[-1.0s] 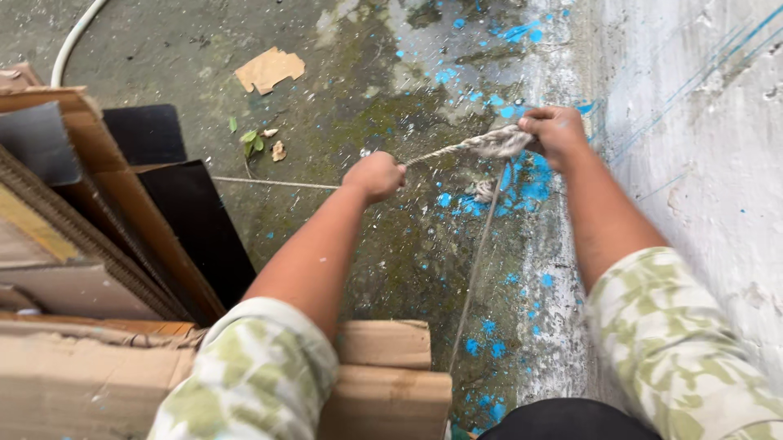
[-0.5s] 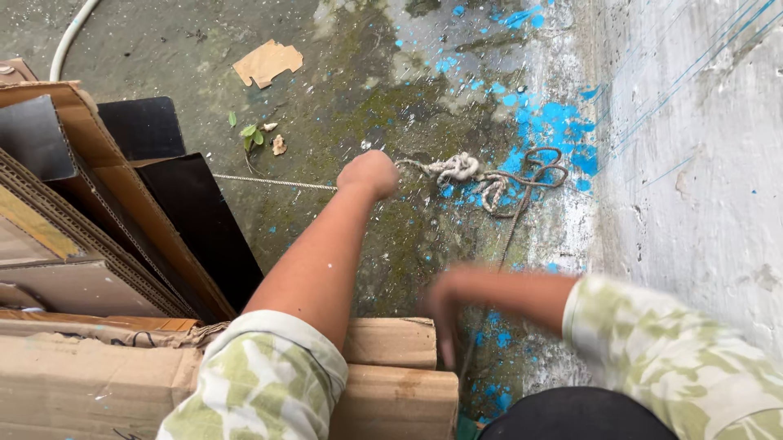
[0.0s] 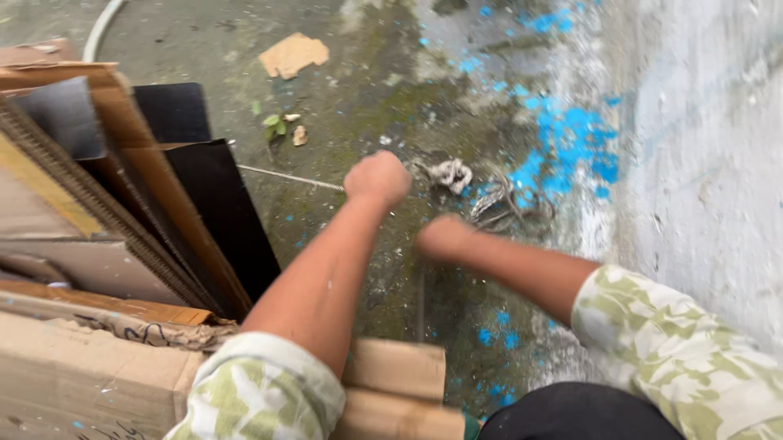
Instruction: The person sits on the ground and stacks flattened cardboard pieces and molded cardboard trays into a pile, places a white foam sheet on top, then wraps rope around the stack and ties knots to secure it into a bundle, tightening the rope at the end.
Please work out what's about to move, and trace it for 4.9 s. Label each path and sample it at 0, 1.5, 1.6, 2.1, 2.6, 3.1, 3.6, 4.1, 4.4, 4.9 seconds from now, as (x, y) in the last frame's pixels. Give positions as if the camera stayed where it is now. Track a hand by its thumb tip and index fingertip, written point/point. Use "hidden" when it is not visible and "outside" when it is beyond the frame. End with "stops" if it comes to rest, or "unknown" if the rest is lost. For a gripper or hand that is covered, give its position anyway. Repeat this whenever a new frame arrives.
bundle of flattened cardboard with white foam sheet: (110, 214) outside outside outside outside outside outside outside outside outside
knotted grey rope: (447, 181) (164, 316) (142, 344) outside outside outside outside outside outside outside
left hand: (395, 172)/(391, 174) outside outside outside outside outside outside outside outside outside
right hand: (430, 256)/(434, 252) outside outside outside outside outside outside outside outside outside

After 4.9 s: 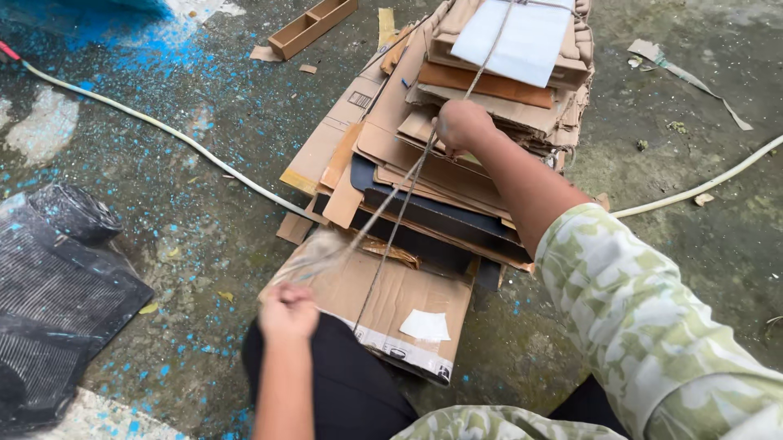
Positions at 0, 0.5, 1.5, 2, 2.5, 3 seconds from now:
knotted grey rope: (385, 202) (442, 145) (407, 129) (452, 114) (457, 139) (505, 164)
left hand: (275, 280)/(280, 285) (435, 159)/(406, 129) (421, 156)/(410, 154) (417, 158)/(409, 143) (438, 154)/(431, 152) (480, 164)/(475, 178)
right hand: (436, 122)/(452, 145) (446, 122)/(460, 131) (371, 45)/(361, 35) (439, 168)/(418, 151) (574, 91)/(566, 93) (730, 138)/(723, 140)

